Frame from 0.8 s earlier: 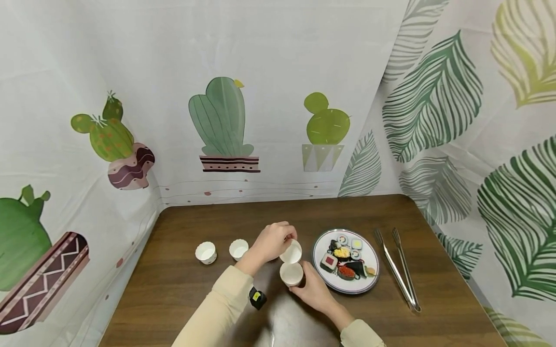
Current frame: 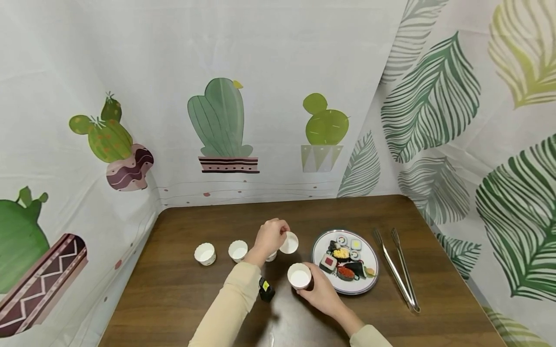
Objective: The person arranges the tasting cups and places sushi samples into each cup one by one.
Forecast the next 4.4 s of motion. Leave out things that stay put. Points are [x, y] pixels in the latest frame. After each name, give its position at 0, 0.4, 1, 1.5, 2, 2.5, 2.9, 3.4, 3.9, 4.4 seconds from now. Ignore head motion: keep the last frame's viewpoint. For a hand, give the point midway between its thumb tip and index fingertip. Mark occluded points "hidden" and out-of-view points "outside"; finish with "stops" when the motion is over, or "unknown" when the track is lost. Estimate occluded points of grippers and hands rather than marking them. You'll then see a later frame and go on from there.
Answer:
white paper tasting cup: [300, 277] [306, 278] [311, 281] [314, 281] [315, 281] [313, 281] [312, 279] [307, 277] [304, 274] [300, 275]
left hand: [288, 234] [288, 236] [293, 238] [293, 239] [293, 239] [293, 236] [293, 240] [300, 251] [299, 262] [293, 266]
right hand: [302, 280] [309, 281] [314, 283] [316, 284] [317, 284] [315, 284] [314, 283] [310, 279] [307, 276] [301, 277]

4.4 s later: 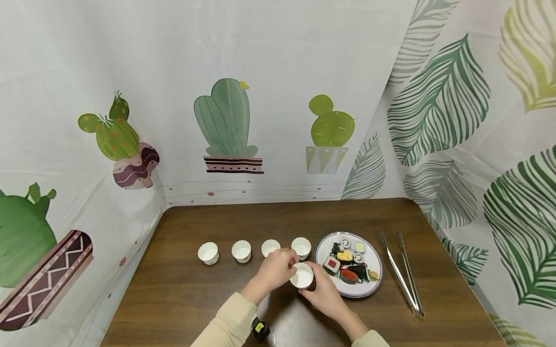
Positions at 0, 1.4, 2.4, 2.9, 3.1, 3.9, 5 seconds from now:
white paper tasting cup: [301, 275] [294, 276] [256, 274] [226, 276] [216, 279] [201, 285] [201, 287]
left hand: [297, 267] [292, 263] [254, 263] [223, 267] [213, 270] [196, 276] [197, 273]

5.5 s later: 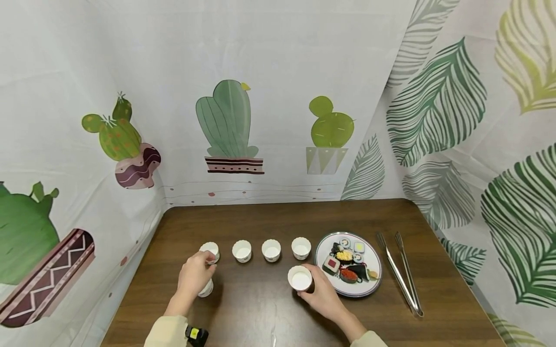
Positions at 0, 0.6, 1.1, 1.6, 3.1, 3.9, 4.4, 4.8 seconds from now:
white paper tasting cup: hidden hidden [292, 279] [291, 280] [288, 279] [273, 271] [249, 273] [242, 277]
left hand: [216, 264] [255, 262] [279, 267] [286, 272] [284, 268] [271, 259] [248, 263] [240, 266]
right hand: [302, 281] [298, 282] [295, 282] stops

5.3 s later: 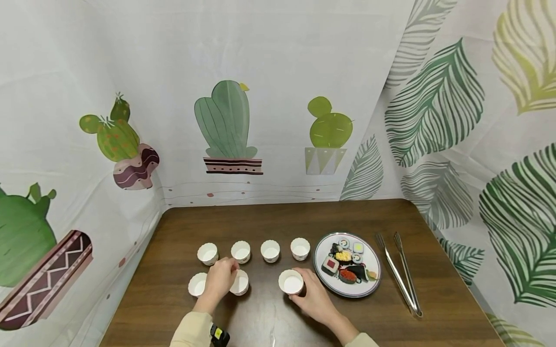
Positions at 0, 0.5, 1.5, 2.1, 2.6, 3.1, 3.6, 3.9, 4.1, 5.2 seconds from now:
white paper tasting cup: hidden hidden hidden hidden [287, 282] [286, 282] [286, 282] [286, 282] [286, 282] [274, 277]
left hand: [237, 272] [236, 275] [241, 267] [261, 263] [277, 266] [285, 270] [284, 272] [284, 273] [284, 272] [275, 266]

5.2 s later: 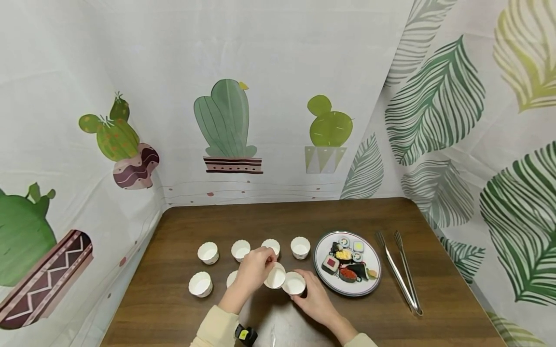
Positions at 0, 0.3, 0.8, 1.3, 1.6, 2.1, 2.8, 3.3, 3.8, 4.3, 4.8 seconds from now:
left hand: [275, 265] [269, 266] [270, 270] [271, 272] [271, 273] [271, 273] [270, 272] [265, 272] [258, 272] [246, 268] [227, 263]
right hand: [295, 285] [298, 284] [300, 282] [302, 283] [303, 284] [304, 283] [305, 282] [306, 281] [308, 281] [312, 281] [322, 278]

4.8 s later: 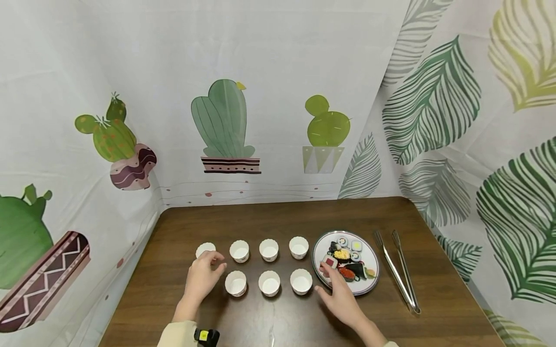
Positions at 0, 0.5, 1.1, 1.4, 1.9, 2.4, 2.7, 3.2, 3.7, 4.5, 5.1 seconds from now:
left hand: [225, 264] [213, 259] [206, 253] stops
right hand: [321, 277] [335, 279] [358, 277] [368, 275] [396, 271] [407, 276] [409, 279] [408, 278] [406, 280] [413, 282] [414, 281]

